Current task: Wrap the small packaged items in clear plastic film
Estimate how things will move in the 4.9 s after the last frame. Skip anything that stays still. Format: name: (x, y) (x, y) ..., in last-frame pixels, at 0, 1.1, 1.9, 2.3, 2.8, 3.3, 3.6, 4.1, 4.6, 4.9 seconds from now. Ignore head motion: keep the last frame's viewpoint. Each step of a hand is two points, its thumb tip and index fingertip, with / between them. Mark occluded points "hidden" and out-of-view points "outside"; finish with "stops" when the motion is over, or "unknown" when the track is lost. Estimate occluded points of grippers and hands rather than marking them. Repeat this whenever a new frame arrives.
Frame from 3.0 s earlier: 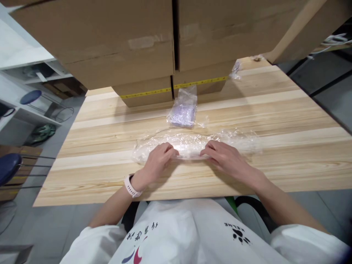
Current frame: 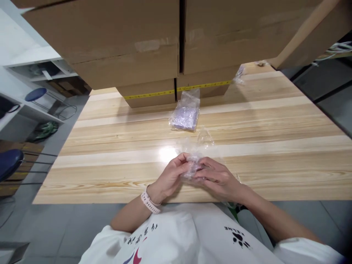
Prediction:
clear plastic film: (195, 161) hidden (243, 83) stops
small pink wrapped candy: (192, 167) hidden (243, 78) stops
clear plastic film: (187, 109) (187, 109) (176, 114) (175, 146) (184, 165) (188, 167) (192, 165) (194, 168) (203, 171) (189, 161)
purple packet: (185, 117) (185, 117) (177, 122) (170, 144) (166, 145) (169, 153) (168, 155) (171, 155) (183, 148) (192, 143)
left hand: (195, 163)/(193, 163) (178, 146)/(178, 147) (169, 143)/(161, 135) (166, 141)/(158, 133) (161, 143)/(154, 131) (166, 147)/(155, 132) (165, 147)/(154, 133) (169, 147)/(158, 133) (173, 149)/(169, 143) (161, 139)/(158, 148)

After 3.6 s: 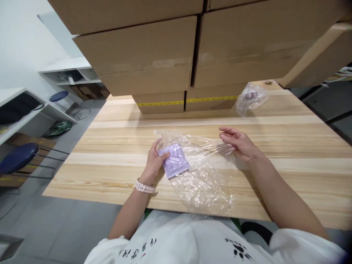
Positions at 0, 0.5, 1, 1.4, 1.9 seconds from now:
clear plastic film: (198, 172) (200, 175) (208, 178) (195, 167) (185, 165)
purple packet: (174, 161) (177, 160) (189, 154) (198, 150) (235, 127)
left hand: (172, 153)/(162, 138) (175, 153)/(166, 138) (180, 155)/(175, 149) (169, 145)/(164, 152) (167, 147)/(159, 148)
right hand: (220, 136)/(219, 130) (204, 161)/(195, 149) unknown

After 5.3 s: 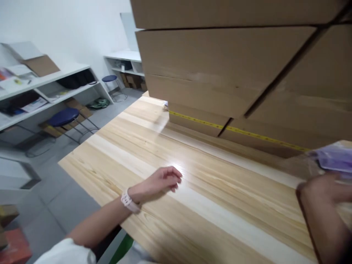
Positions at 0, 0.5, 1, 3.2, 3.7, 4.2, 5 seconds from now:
clear plastic film: (166, 106) (166, 107) hidden (206, 175) (206, 182) (205, 205) (199, 201)
purple packet: (166, 104) (167, 103) hidden (202, 159) (208, 173) (208, 208) (223, 220)
left hand: (180, 176)/(180, 176) (172, 108)/(169, 100) unknown

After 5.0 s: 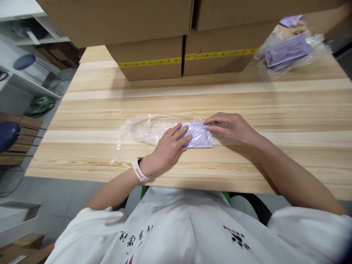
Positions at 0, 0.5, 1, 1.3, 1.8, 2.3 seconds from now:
clear plastic film: (176, 133) (192, 127) (195, 121) (194, 126) (194, 133) (194, 133)
purple packet: (196, 135) (197, 137) (195, 132) (192, 156) stops
left hand: (186, 146)/(193, 137) (187, 143)/(190, 139) (177, 131)/(181, 120) (167, 151)/(171, 154) (184, 154)/(185, 130) (166, 164)/(167, 172)
right hand: (206, 128)/(202, 126) (225, 101)/(222, 99) (208, 136)/(202, 131) (218, 164)/(204, 161) (199, 154)/(194, 139) (204, 143)/(204, 142)

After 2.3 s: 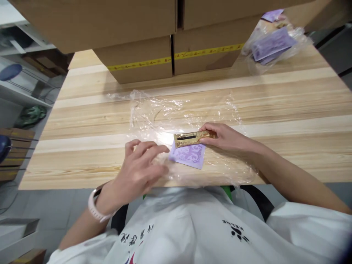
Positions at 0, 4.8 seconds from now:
left hand: (164, 164)/(166, 171) (101, 88)/(97, 80)

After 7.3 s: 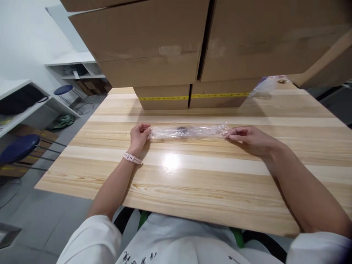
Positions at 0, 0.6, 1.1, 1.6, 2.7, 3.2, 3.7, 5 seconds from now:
clear plastic film: (188, 132) (195, 131) (195, 148) (200, 148) (197, 167) (198, 164) (195, 172) (192, 160)
small brown wrapped candy: (181, 131) (188, 130) (188, 153) hidden (181, 190) (183, 180) (182, 182) (182, 161)
small purple wrapped candy: hidden hidden (201, 155) hidden (196, 193) (201, 191) (202, 184) (200, 160)
left hand: (151, 129)/(150, 126) (183, 135)/(185, 122) (176, 154)/(177, 153) (182, 155)/(185, 154) (169, 200)/(168, 193) (182, 183)/(184, 179) (181, 237)/(172, 224) (180, 150)/(172, 150)
right hand: (227, 137)/(227, 138) (208, 132)/(206, 126) (222, 155)/(217, 153) (217, 164)/(211, 164) unknown

